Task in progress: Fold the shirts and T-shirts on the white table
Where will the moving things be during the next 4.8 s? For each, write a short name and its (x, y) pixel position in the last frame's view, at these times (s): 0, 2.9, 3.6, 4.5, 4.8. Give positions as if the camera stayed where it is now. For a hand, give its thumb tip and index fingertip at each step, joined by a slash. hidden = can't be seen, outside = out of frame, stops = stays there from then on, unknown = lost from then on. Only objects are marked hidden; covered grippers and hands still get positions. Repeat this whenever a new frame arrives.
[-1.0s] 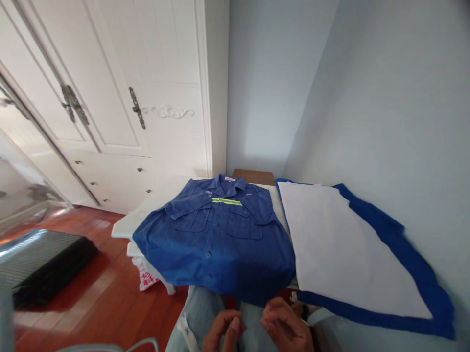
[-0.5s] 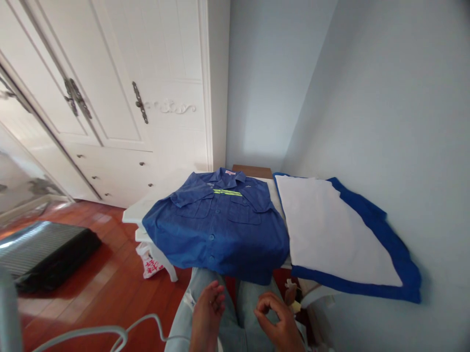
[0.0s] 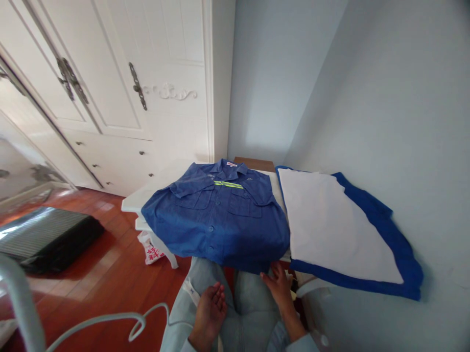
blue button-up work shirt with reflective stripes: (217, 217) hidden (205, 209) (230, 190) (227, 192)

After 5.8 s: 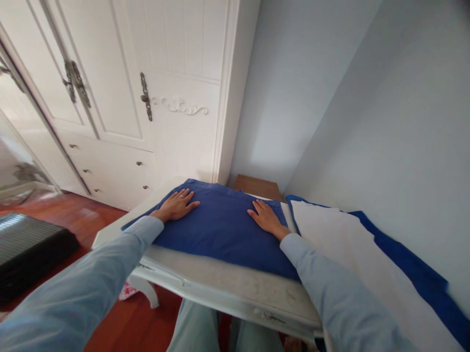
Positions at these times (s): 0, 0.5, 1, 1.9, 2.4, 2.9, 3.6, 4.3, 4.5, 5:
left hand: (198, 202)/(193, 192) (191, 203)/(186, 193) (190, 209)/(187, 198) (222, 226)/(217, 212) (203, 217)/(200, 205) (175, 215)/(176, 203) (172, 213)/(172, 208) (178, 215)/(171, 207) (177, 215)/(171, 206) (202, 207)/(195, 199)
right hand: (247, 211)/(252, 202) (253, 214)/(256, 205) (256, 223)/(260, 212) (221, 259)/(218, 236) (256, 288)/(245, 260) (257, 288)/(247, 260) (277, 249)/(268, 254) (276, 277)/(273, 277) (280, 294)/(275, 290) (232, 236)/(231, 228)

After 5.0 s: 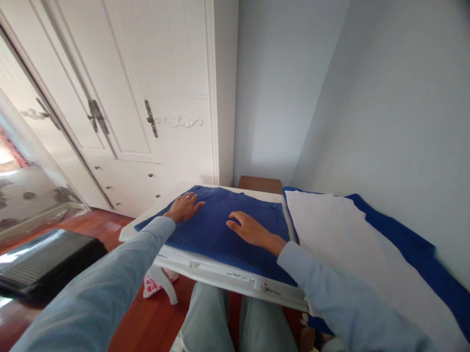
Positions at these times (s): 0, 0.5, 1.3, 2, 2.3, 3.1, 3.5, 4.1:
blue button-up work shirt with reflective stripes: (219, 228) (219, 228) (219, 229) (210, 256) (207, 259) (185, 273) (173, 276) (176, 273)
left hand: (203, 203)/(197, 198) (201, 201)/(196, 196) (180, 197)/(177, 195) (191, 280)/(198, 278) (170, 293)/(172, 297) (100, 309)/(102, 292) (83, 317)/(81, 295) (91, 311)/(94, 288)
right hand: (226, 221)/(227, 217) (236, 213)/(240, 204) (253, 216)/(258, 208) (234, 241)/(250, 250) (252, 244)/(270, 257) (234, 270)/(219, 283) (230, 235)/(218, 242) (228, 196)/(227, 199)

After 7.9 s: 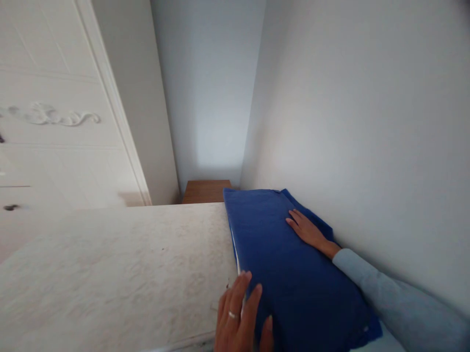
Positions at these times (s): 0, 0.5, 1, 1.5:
right hand: (287, 219)/(288, 211) (287, 220)/(288, 212) (270, 210)/(275, 208) (271, 210)/(277, 205)

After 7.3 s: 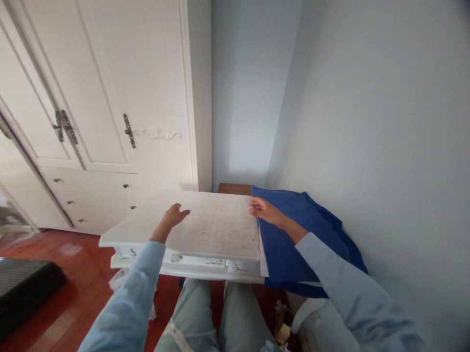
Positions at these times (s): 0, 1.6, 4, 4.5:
blue button-up work shirt with reflective stripes: (297, 235) (297, 235) (156, 222) (139, 257)
left hand: (193, 205)/(188, 205) (207, 233)/(213, 236) (102, 262)/(107, 264) (60, 307)/(57, 315)
right hand: (249, 215)/(248, 202) (299, 217)/(302, 211) (154, 193)/(165, 199) (164, 203)/(173, 194)

